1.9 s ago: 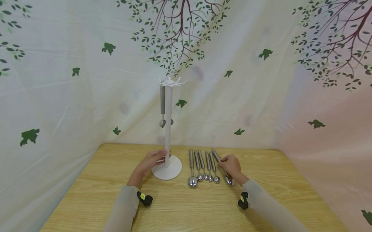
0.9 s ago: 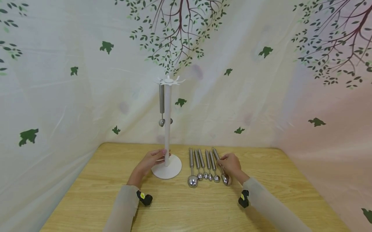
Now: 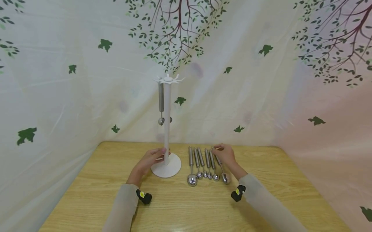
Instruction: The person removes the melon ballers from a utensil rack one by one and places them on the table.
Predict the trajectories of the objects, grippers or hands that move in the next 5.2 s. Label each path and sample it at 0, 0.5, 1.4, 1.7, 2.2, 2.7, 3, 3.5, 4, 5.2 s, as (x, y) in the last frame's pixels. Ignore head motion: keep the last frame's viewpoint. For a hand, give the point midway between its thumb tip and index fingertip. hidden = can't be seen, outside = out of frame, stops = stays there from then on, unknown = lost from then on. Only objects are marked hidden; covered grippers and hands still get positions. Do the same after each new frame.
steel melon baller: (161, 104) (161, 104) (161, 104) (161, 104) (161, 107) (163, 106) (163, 106) (162, 108) (162, 109) (175, 121)
right hand: (213, 149) (190, 124) (166, 105) (165, 106) (165, 105) (165, 104) (165, 103) (162, 104) (163, 104) (176, 119)

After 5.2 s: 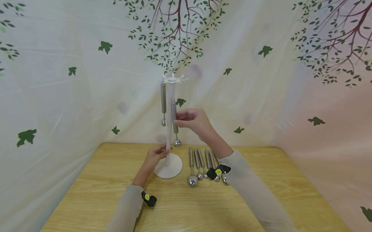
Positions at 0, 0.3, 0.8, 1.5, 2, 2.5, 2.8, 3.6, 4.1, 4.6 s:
steel melon baller: (175, 122) (186, 131) (202, 143) (227, 151) (230, 156) (229, 160) (228, 162) stops
right hand: (175, 120) (185, 129) (203, 139) (227, 147) (230, 152) (229, 155) (228, 157) stops

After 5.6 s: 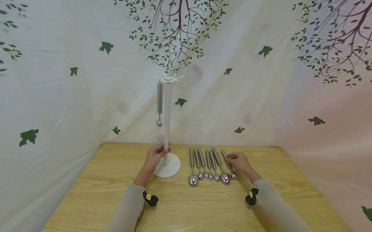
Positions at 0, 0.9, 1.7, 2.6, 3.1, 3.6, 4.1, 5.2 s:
right hand: (227, 159) (203, 136) (169, 109) (162, 103) (161, 104) (158, 105) (157, 109) (157, 112)

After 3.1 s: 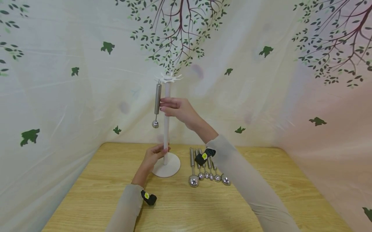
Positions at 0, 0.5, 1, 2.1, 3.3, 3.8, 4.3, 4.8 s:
steel melon baller: (158, 105) (155, 106) (155, 108) (157, 109) (156, 108) (152, 110) (159, 116) (172, 121)
right hand: (162, 104) (159, 105) (158, 109) (158, 112) (157, 110) (154, 114) (160, 119) (174, 123)

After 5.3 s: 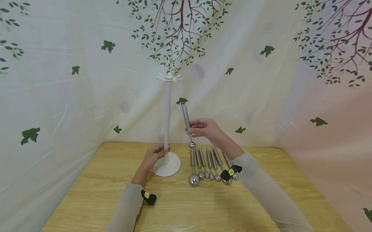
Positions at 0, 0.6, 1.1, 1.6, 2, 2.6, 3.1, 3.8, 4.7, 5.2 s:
steel melon baller: (188, 126) (202, 132) (218, 138) (233, 145) (237, 153) (236, 160) (237, 162) stops
right hand: (189, 128) (204, 133) (219, 138) (234, 144) (238, 153) (237, 159) stops

